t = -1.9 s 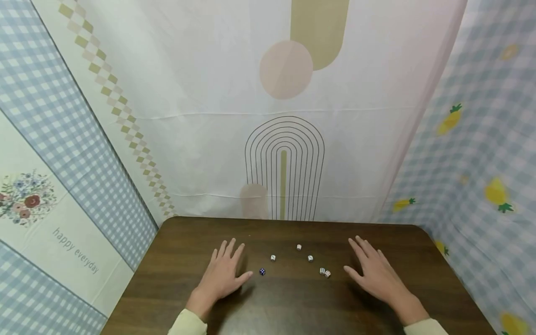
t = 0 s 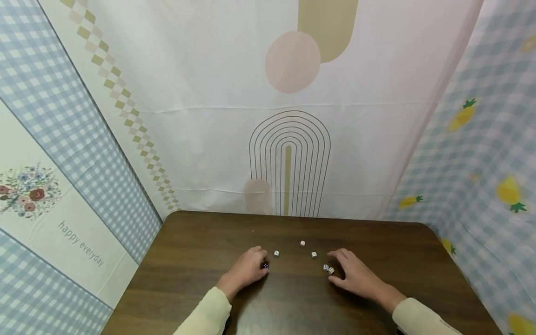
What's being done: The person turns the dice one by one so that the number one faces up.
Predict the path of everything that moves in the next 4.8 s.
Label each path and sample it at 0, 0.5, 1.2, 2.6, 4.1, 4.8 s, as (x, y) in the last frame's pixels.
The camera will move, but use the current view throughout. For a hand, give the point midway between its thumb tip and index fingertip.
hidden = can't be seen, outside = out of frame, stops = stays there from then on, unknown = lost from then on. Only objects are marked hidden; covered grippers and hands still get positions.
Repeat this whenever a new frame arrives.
white die: (331, 270) (331, 270) (331, 269) (334, 270) (310, 272) (302, 275)
right hand: (329, 265) (330, 267) (332, 270) (334, 269) (311, 273) (302, 276)

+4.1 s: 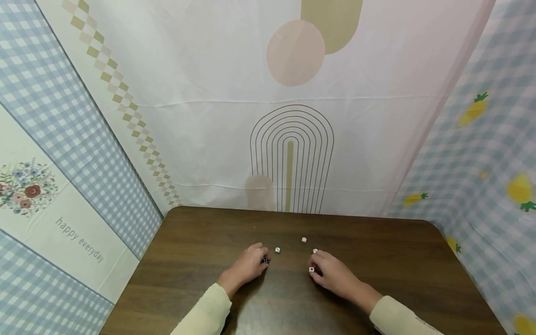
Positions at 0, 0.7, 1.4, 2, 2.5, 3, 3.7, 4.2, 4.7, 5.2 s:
right hand: (313, 271) (303, 273) (302, 273) (302, 272) (320, 256) (328, 264) stops

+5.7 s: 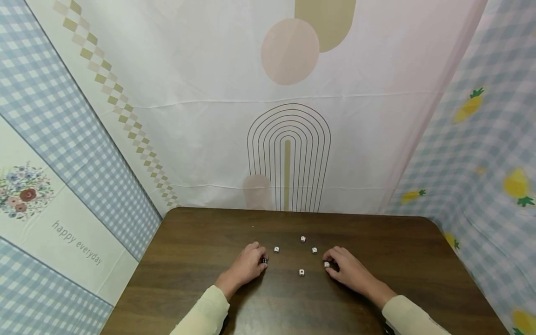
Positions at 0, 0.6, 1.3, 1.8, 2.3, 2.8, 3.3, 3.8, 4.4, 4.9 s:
white die: (327, 264) (326, 264) (326, 265) (328, 264) (327, 265) (327, 264) (321, 268) (312, 271) (308, 272) (307, 272)
right hand: (326, 265) (326, 264) (327, 265) (329, 265) (325, 265) (327, 265) (321, 269) (312, 272) (309, 272) (307, 272)

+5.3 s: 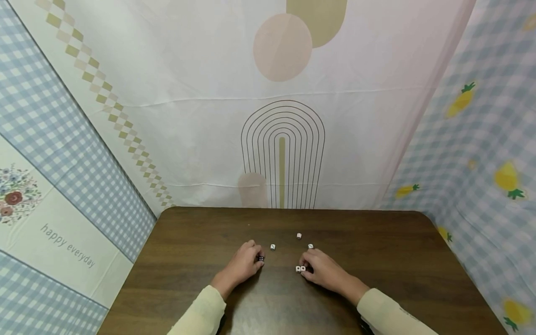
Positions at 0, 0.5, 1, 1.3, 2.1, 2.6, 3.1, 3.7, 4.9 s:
right hand: (303, 270) (307, 261) (312, 249) stops

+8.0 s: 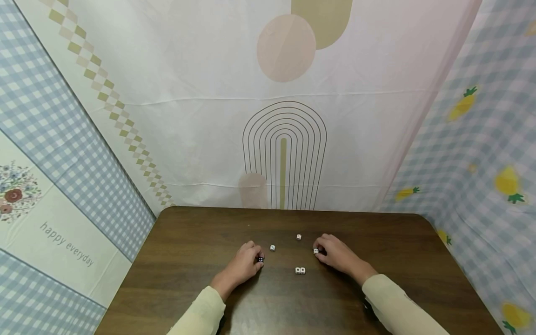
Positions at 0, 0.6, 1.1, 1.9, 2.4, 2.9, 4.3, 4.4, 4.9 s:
white die: (316, 251) (316, 251) (316, 251) (317, 250) (316, 250) (317, 251) (311, 269) stops
right hand: (317, 252) (315, 252) (316, 252) (318, 252) (315, 251) (316, 251) (310, 270) stops

